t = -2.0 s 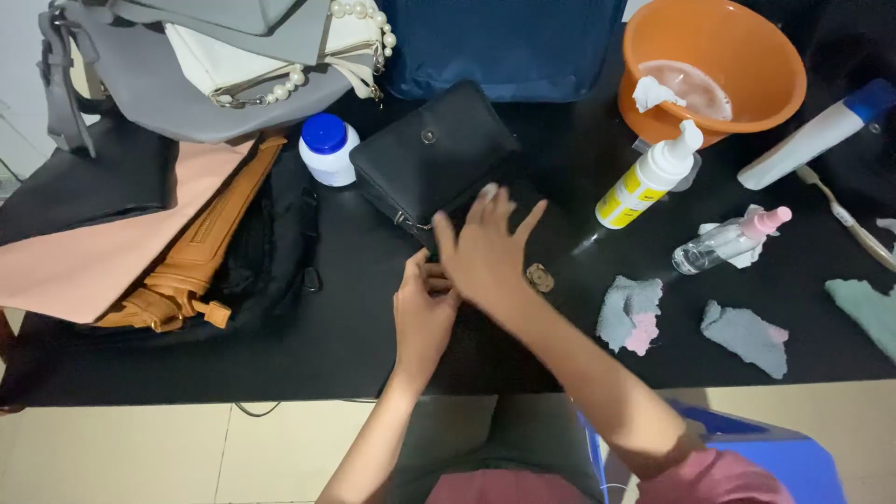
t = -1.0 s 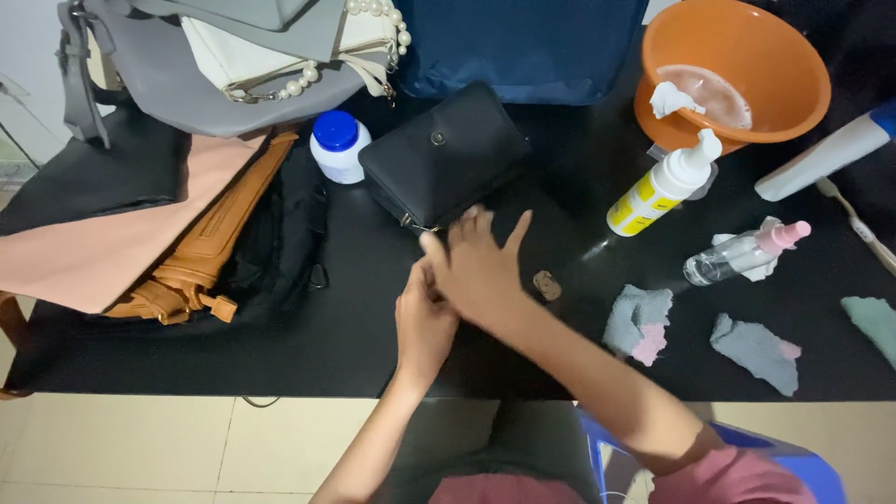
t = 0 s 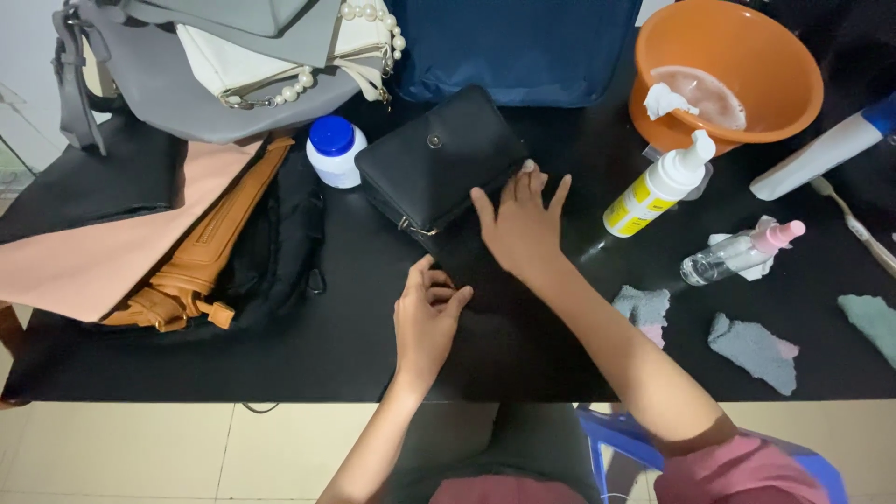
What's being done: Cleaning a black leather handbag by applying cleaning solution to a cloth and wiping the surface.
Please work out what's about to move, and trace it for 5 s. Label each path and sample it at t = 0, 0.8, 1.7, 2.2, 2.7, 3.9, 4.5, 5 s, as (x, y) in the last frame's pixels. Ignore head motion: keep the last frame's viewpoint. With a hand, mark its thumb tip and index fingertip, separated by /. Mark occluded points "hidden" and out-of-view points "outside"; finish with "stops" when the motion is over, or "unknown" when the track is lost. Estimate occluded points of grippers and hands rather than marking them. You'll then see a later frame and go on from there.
crumpled white wipe: (529, 167) (513, 179) hidden hidden hidden (436, 250) (436, 266) (485, 233)
left hand: (466, 289)/(430, 256) (465, 291)/(432, 255) (453, 292)/(438, 271) (465, 291)/(430, 258) (465, 290)/(432, 258) (458, 289)/(439, 255) (462, 297)/(429, 252) (440, 285)/(429, 255)
right hand: (474, 193)/(514, 180) (449, 209)/(498, 192) (414, 248)/(453, 223) (463, 203)/(506, 190) (442, 241)/(469, 216) (429, 290)/(426, 263) (435, 321)/(426, 276) (463, 277)/(470, 243)

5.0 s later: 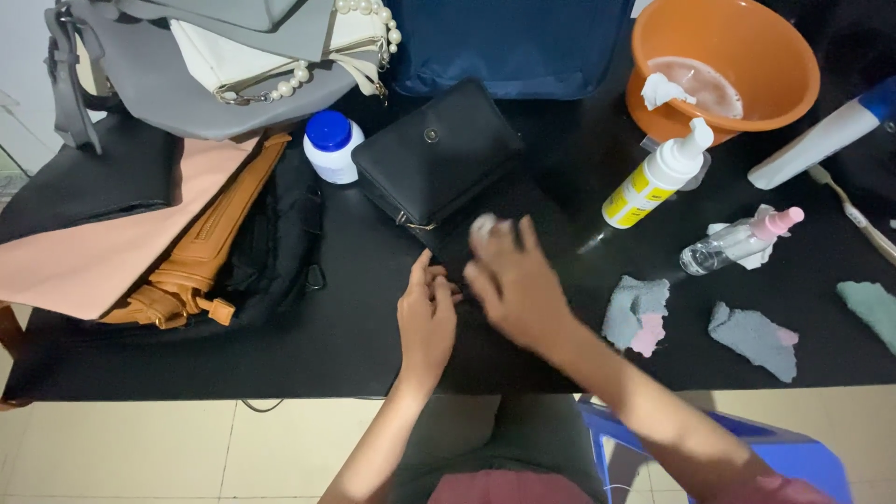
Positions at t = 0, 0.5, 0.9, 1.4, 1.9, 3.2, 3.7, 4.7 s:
crumpled white wipe: (484, 225) (538, 194) (546, 210) (531, 208) (531, 201) (550, 235) (492, 246) (642, 259)
left hand: (440, 279)/(428, 249) (471, 279)/(425, 244) (469, 279)/(426, 246) (467, 280)/(423, 249) (466, 281)/(425, 245) (466, 298)/(484, 269) (470, 299)/(483, 281) (422, 279)/(425, 248)
right hand: (464, 270)/(469, 236) (503, 219)/(522, 201) (514, 236)/(533, 219) (515, 236)/(521, 214) (513, 238)/(520, 210) (523, 261)/(535, 243) (488, 273)/(489, 249) (662, 271)/(661, 251)

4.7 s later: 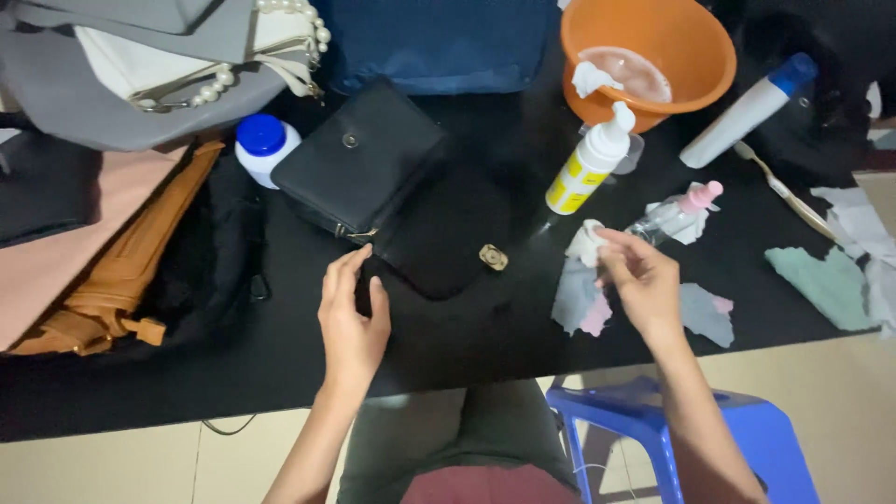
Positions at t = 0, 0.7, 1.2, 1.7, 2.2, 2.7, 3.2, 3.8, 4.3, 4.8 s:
small black leather flap handbag: (372, 172) (372, 172) (364, 173) (368, 165) (367, 169) (368, 174) (368, 165) (393, 164) stops
crumpled white wipe: (587, 241) (578, 221) stops
grey cloth with large pink patch: (581, 297) (557, 259) (393, 229) (396, 232) (440, 276) (498, 260) (419, 198) (439, 222) (465, 275) (457, 181)
left hand: (367, 277)/(368, 245) (350, 268)/(329, 249) (354, 238)/(351, 233) (364, 227)/(360, 231) (360, 230)/(358, 233) (398, 244)/(391, 249) (394, 246)/(389, 249) stops
right hand: (604, 250)/(602, 231) (548, 252)/(568, 226) (398, 250)/(369, 241) (405, 271)/(376, 255) (449, 309)/(419, 295) (530, 235)/(518, 211) (420, 223)/(397, 198) (451, 257)/(421, 239) (483, 306)/(454, 289) (476, 211)/(447, 189)

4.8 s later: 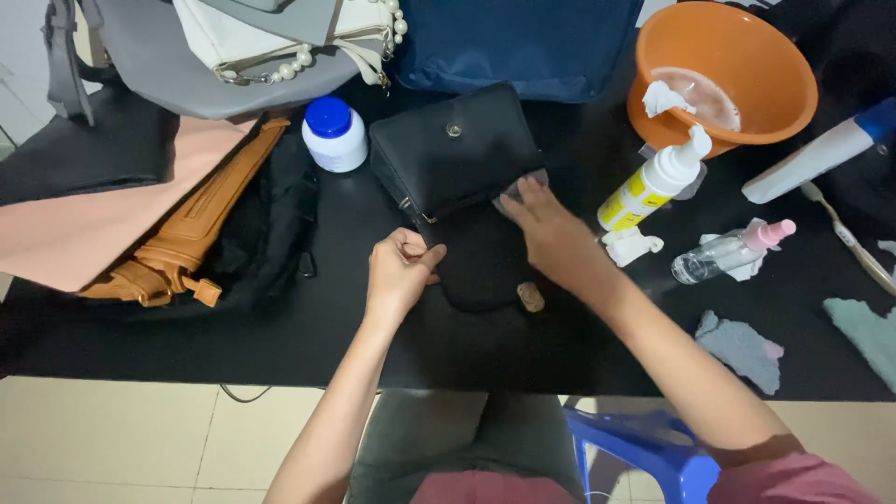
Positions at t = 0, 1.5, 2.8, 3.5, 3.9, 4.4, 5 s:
small black leather flap handbag: (463, 169) (463, 169) (450, 166) stops
grey cloth with large pink patch: (522, 190) (536, 220) (481, 270) (516, 176) (489, 221) (471, 266) (464, 265)
right hand: (527, 221)/(502, 196) (523, 257)/(517, 214) (444, 323)/(453, 279) (482, 197)/(496, 187) (460, 247)/(462, 223) (454, 298)/(453, 282) (439, 307)/(436, 282)

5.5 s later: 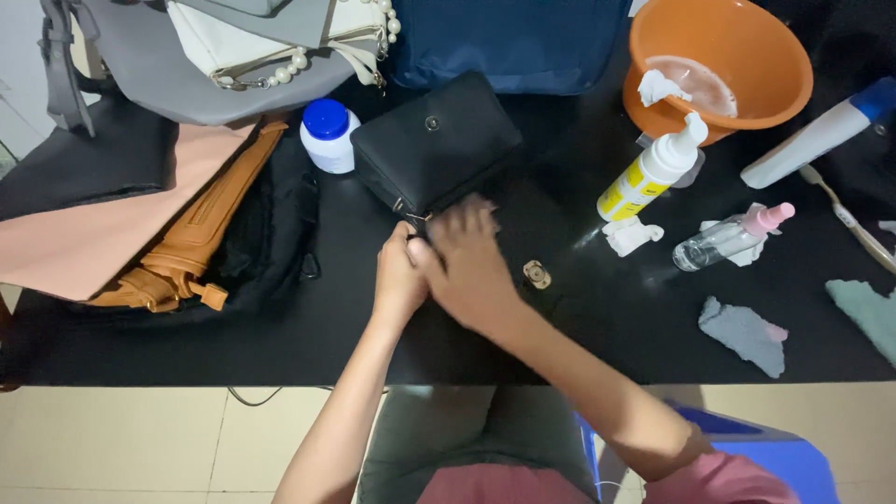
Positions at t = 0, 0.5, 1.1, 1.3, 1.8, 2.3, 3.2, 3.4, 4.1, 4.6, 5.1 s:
grey cloth with large pink patch: (472, 211) (490, 200) (465, 279) (482, 315) (442, 242) (436, 251) (528, 187) (465, 215) (471, 214) (485, 202) (443, 225)
left hand: (419, 247)/(421, 241) (429, 253)/(423, 241) (424, 234)/(429, 248) (428, 235)/(432, 246) (442, 265)/(425, 250) (447, 264)/(427, 245) (448, 254)/(429, 240) (443, 255)/(428, 243) (445, 255)/(429, 243) (443, 257)/(430, 244) (444, 262)/(424, 244)
right hand: (414, 250)/(431, 228) (435, 228)/(449, 214) (454, 321)/(440, 299) (484, 347)/(459, 335) (443, 265)/(447, 250) (441, 257)/(439, 255) (526, 199)/(524, 194) (467, 229)/(462, 227) (464, 208)/(460, 207) (472, 196)/(472, 192) (436, 224)/(439, 218)

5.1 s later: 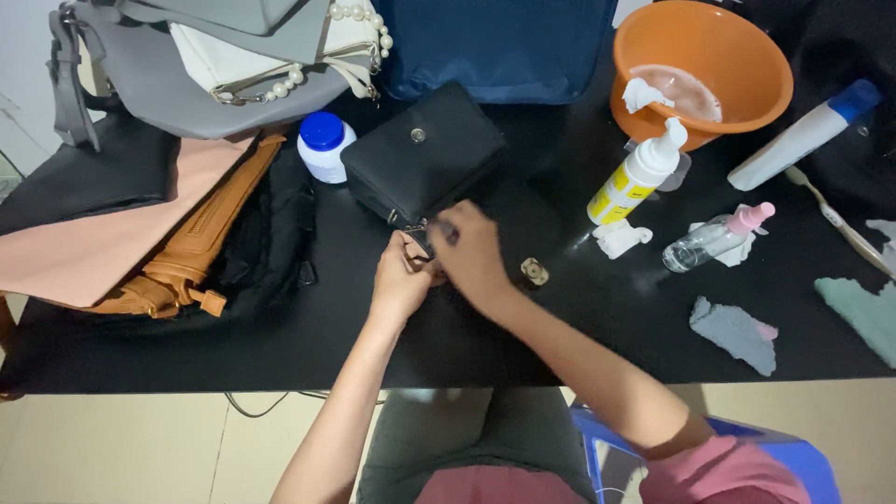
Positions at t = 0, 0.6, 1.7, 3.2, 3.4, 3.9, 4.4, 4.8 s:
grey cloth with large pink patch: (440, 231) (510, 171) (471, 289) (482, 192) (434, 236) (484, 193) (486, 207) (455, 233)
right hand: (432, 231)/(435, 225) (508, 170)/(503, 168) (478, 304)/(472, 300) (477, 190)/(477, 188) (432, 240)/(427, 233) (477, 190)/(476, 190) (485, 214)/(481, 207) (448, 226)/(449, 228)

